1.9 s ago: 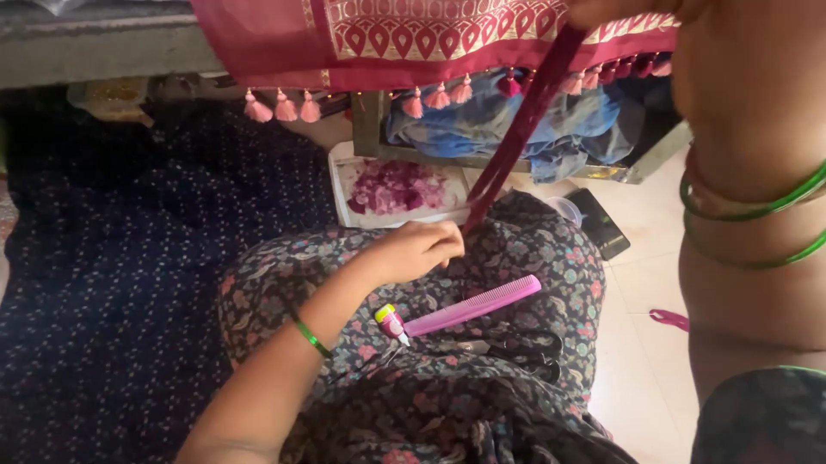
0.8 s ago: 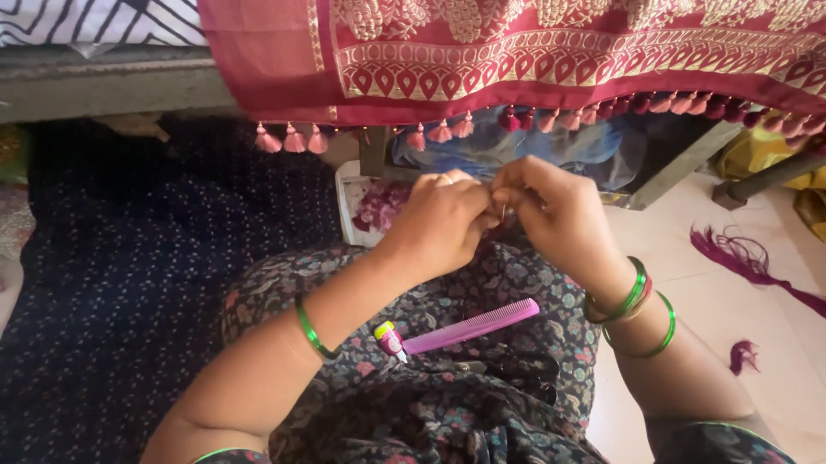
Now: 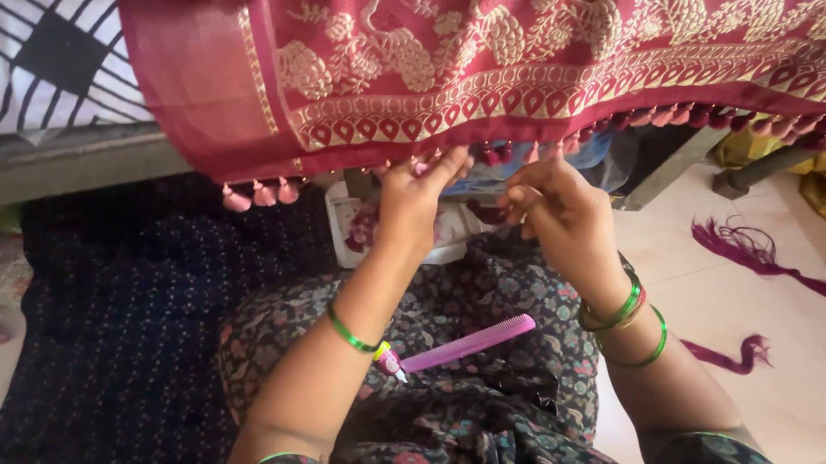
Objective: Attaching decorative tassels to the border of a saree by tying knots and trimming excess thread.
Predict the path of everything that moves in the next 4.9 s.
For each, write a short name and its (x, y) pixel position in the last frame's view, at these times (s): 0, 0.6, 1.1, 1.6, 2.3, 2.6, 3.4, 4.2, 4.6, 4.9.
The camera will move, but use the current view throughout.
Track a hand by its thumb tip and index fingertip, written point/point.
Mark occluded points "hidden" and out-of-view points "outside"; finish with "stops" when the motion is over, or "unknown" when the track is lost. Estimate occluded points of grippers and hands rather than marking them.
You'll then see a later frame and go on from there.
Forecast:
maroon silk thread bundle: (488, 213) (488, 215) (500, 214) (494, 200) (495, 198) (490, 198) (475, 199) (467, 246) (476, 221) (475, 225)
left hand: (458, 153)/(459, 152) (462, 183)/(469, 181) (476, 207)/(470, 188) (477, 209)/(477, 190) (479, 209)/(480, 196) (480, 210)/(482, 197) (503, 247)/(478, 258) (485, 179)/(508, 179) (484, 176)/(507, 185) (484, 165)/(504, 185)
right hand: (517, 190)/(516, 188) (505, 189)/(498, 172) (516, 195)/(500, 178) (517, 195)/(500, 179) (516, 190)/(502, 177) (511, 192)/(500, 180) (531, 171)/(516, 165) (524, 174)/(523, 166) (524, 164)/(535, 151) (531, 162)/(537, 164)

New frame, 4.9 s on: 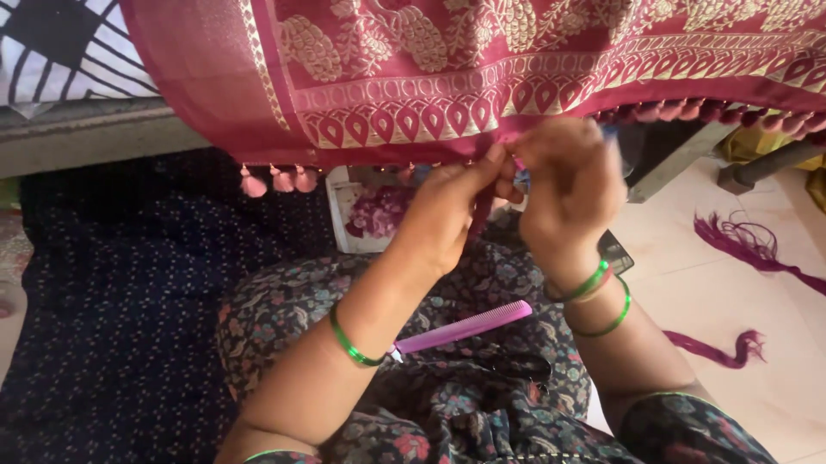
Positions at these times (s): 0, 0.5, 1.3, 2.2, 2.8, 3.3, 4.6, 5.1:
maroon silk thread bundle: (481, 210) (481, 215) (488, 207) (496, 187) (555, 230) (607, 302) (464, 241) (463, 188)
left hand: (492, 150)/(511, 171) (481, 146)/(502, 166) (487, 136)/(504, 151) (506, 198)/(508, 197) (496, 200)/(503, 205) (470, 173)/(477, 173) (456, 165)/(469, 162) (452, 178)/(466, 179)
right hand: (542, 145)/(548, 147) (518, 150)/(524, 140) (537, 132)/(549, 137) (562, 150)/(570, 150) (716, 404)/(727, 390) (795, 460)/(789, 431) (497, 324)/(476, 329) (488, 140)/(460, 170)

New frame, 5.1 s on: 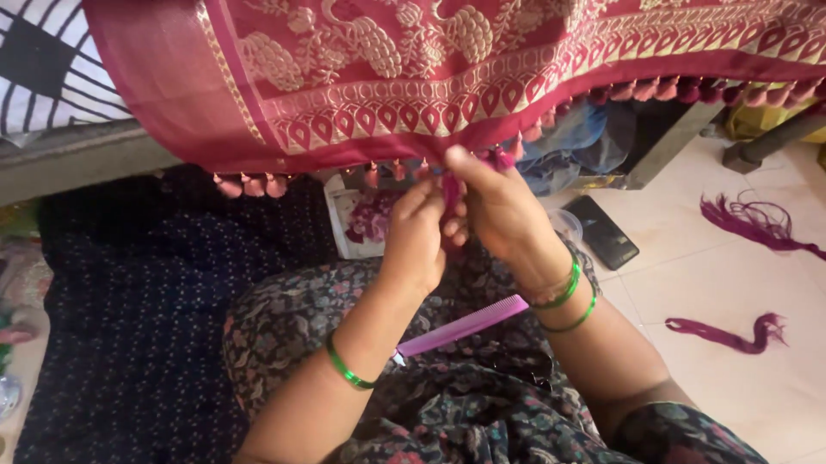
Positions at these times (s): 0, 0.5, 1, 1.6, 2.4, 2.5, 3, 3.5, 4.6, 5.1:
maroon silk thread bundle: (452, 196) (468, 236) (432, 208) (447, 200) (443, 219) (444, 205) (446, 201) (465, 208) (456, 255) (462, 198)
pink plastic comb: (462, 326) (462, 326) (447, 330) (512, 235) (505, 204) (513, 223) (510, 214) (612, 224) (358, 363) (358, 363)
left hand: (443, 187)/(457, 186) (458, 179)/(471, 181) (451, 165)/(462, 172) (449, 159)/(464, 172) (446, 165)/(462, 182) (449, 165)/(463, 183) (451, 161)/(463, 178) (460, 179)/(472, 191) (454, 209)/(439, 189) (462, 195)/(460, 190)
right hand: (470, 148)/(445, 180) (471, 199)/(462, 210) (463, 336)/(449, 324) (523, 201)/(502, 203) (527, 191)/(510, 183) (524, 213)/(493, 220) (520, 199)/(501, 198) (559, 187)/(582, 195) (470, 179)/(464, 194) (483, 185)/(483, 175)

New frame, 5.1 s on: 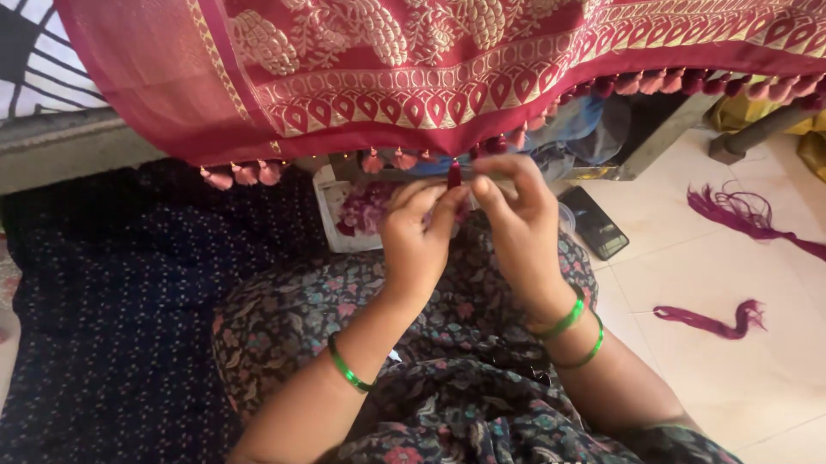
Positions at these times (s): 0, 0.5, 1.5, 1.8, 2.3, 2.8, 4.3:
maroon silk thread bundle: (457, 193) (450, 227) (471, 205) (478, 199) (449, 182) (454, 239) (409, 162)
left hand: (457, 190)/(455, 184) (458, 179)/(468, 172) (461, 174)/(463, 171) (467, 172)/(485, 174) (437, 163)/(455, 163) (443, 177)/(459, 168) (408, 169)/(408, 151)
right hand: (479, 180)/(479, 169) (468, 190)/(450, 195) (603, 90)/(589, 95) (492, 240)/(480, 236) (683, 244)/(676, 230) (457, 243)/(434, 195) (414, 138)/(414, 134)

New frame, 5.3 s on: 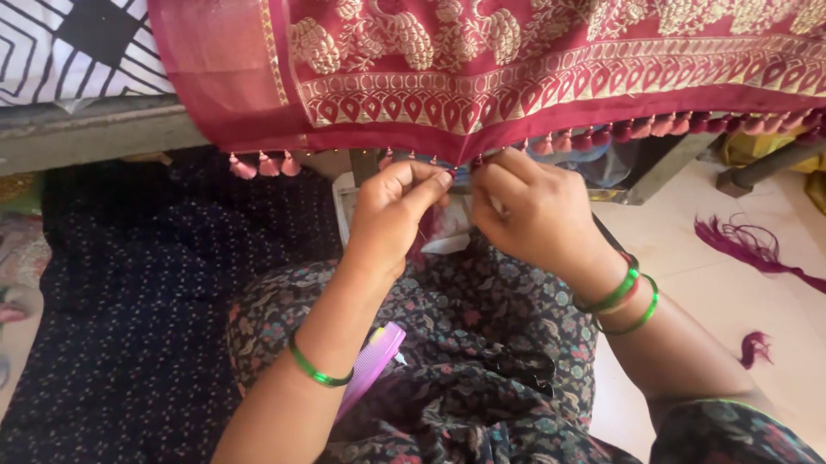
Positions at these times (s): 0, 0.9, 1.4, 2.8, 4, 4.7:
maroon silk thread bundle: (427, 226) (431, 224) hidden (435, 226) (448, 220) (451, 203)
left hand: (442, 180)/(447, 181) (449, 180)/(453, 182) (440, 174)/(436, 171) (450, 186)/(452, 175) (459, 188)/(460, 175) (469, 193)/(452, 185)
right hand: (478, 189)/(483, 189) (485, 199)/(479, 184) (444, 158)/(434, 142) (497, 200)/(484, 188) (492, 171)/(495, 166) (478, 174)/(473, 175)

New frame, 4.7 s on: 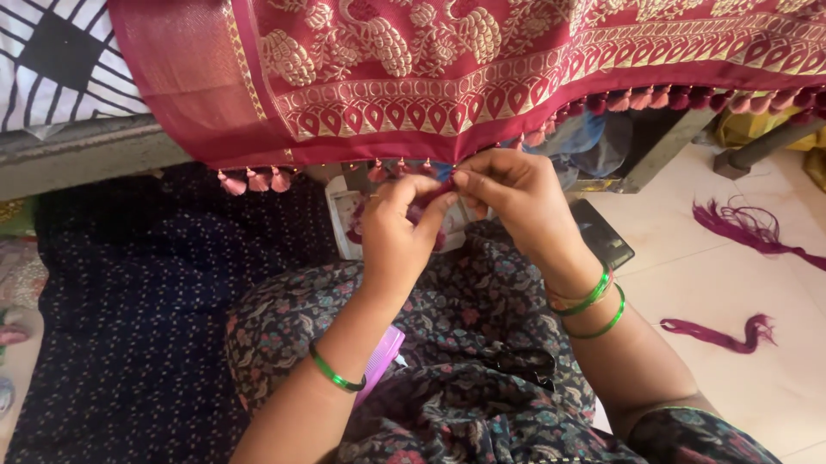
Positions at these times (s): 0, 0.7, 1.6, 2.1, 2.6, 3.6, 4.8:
left hand: (452, 196)/(435, 188) (419, 179)/(413, 177) (422, 164)/(431, 175) (410, 154)/(423, 176) (427, 178)/(423, 183) (431, 171)/(423, 171) (455, 191)/(451, 183)
right hand: (460, 177)/(456, 178) (459, 177)/(456, 180) (456, 180)/(454, 181) (457, 181)/(455, 182) (457, 182)/(456, 181) (456, 182)/(458, 179) (479, 185)/(463, 171)

